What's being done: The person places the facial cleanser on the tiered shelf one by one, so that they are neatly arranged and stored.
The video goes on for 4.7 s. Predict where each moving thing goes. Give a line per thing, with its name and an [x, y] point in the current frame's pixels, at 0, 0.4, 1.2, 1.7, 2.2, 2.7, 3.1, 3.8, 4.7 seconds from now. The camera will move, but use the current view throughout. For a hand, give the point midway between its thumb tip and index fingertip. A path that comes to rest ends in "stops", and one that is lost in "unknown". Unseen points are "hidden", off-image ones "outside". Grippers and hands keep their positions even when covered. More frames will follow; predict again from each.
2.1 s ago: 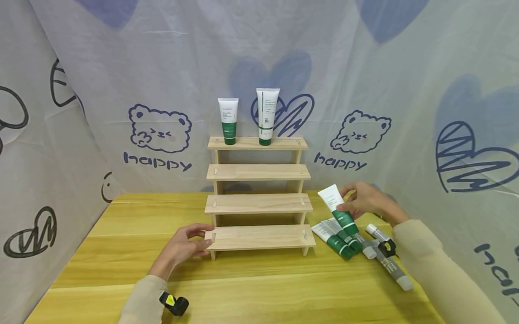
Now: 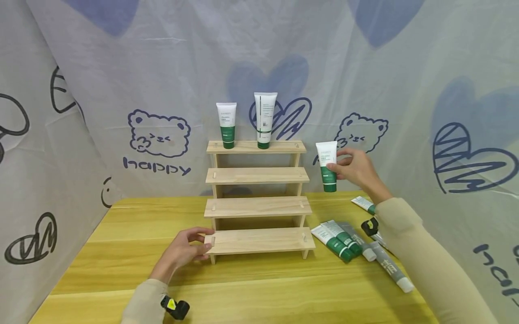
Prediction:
white and green cleanser tube: [328, 167] [326, 158] [322, 147] [315, 138] [309, 132] [305, 128] [301, 126] [297, 126] [295, 126]
right hand: [326, 160] [325, 153] [321, 143] [315, 135] [310, 130] [305, 125] [301, 124] [298, 123] [296, 124]

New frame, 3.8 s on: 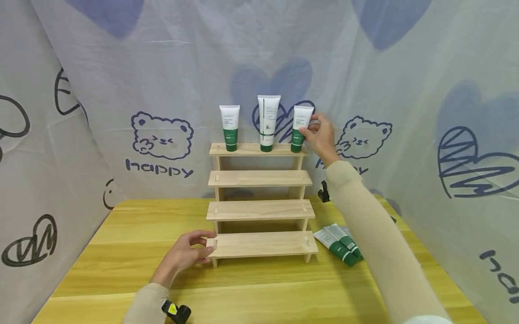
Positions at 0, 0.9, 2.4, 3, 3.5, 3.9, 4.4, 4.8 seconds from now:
right hand: [301, 126] [299, 127] [298, 128] [302, 130] [312, 135] [321, 141] [333, 150] [343, 162]

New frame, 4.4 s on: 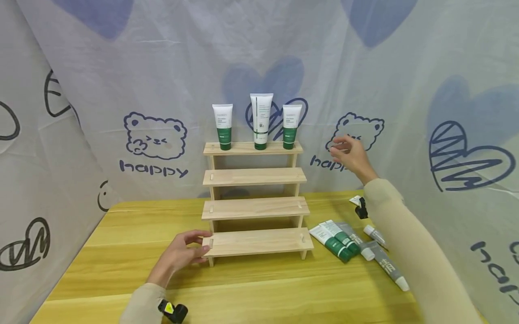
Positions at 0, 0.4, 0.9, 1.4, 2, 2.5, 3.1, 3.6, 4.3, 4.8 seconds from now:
white and green cleanser tube: [360, 202] [360, 202] [360, 202] [360, 202] [369, 207] [366, 210] [365, 214] [364, 215] [361, 206] [352, 195]
right hand: [327, 147] [337, 158] [349, 177] [358, 195] [366, 208] [371, 211] [367, 215] [367, 216] [362, 208] [352, 196]

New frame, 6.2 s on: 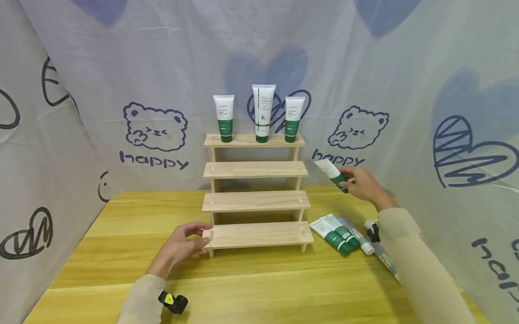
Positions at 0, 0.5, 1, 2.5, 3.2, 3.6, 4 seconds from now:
white and green cleanser tube: [332, 174] [326, 172] [318, 171] [303, 160] [294, 155] [287, 153] [277, 152]
right hand: [332, 177] [325, 175] [317, 173] [303, 165] [293, 160] [285, 159] [275, 156]

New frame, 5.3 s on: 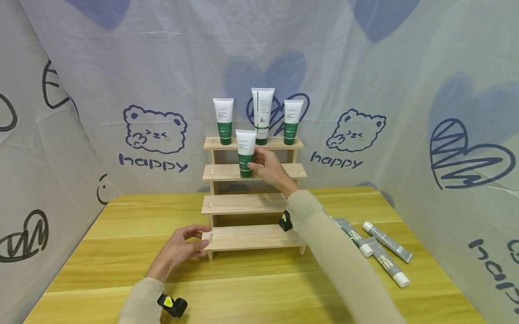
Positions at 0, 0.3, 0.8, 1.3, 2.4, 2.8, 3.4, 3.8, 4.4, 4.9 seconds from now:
white and green cleanser tube: [246, 153] [241, 153] [234, 155] [230, 154] stops
right hand: [247, 157] [242, 157] [235, 158] [232, 158] [230, 157] [231, 158] [247, 159] [263, 164] [290, 179] [311, 199]

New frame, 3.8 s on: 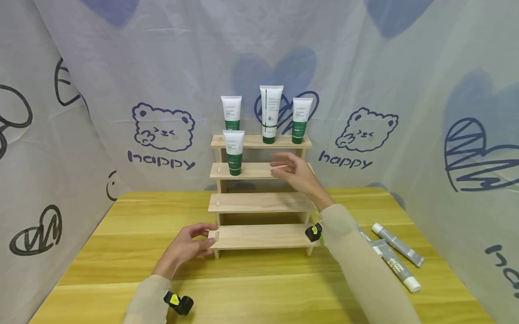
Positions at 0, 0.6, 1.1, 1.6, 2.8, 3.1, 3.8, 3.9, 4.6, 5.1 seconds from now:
white and green cleanser tube: [340, 239] [340, 239] [340, 239] [340, 239] [337, 239] [337, 239] [334, 240] [334, 240] [339, 224] [341, 202]
right hand: [271, 163] [298, 178] [319, 199] [327, 217] [335, 232] [334, 234] [332, 238] [332, 238] [336, 226] [338, 205]

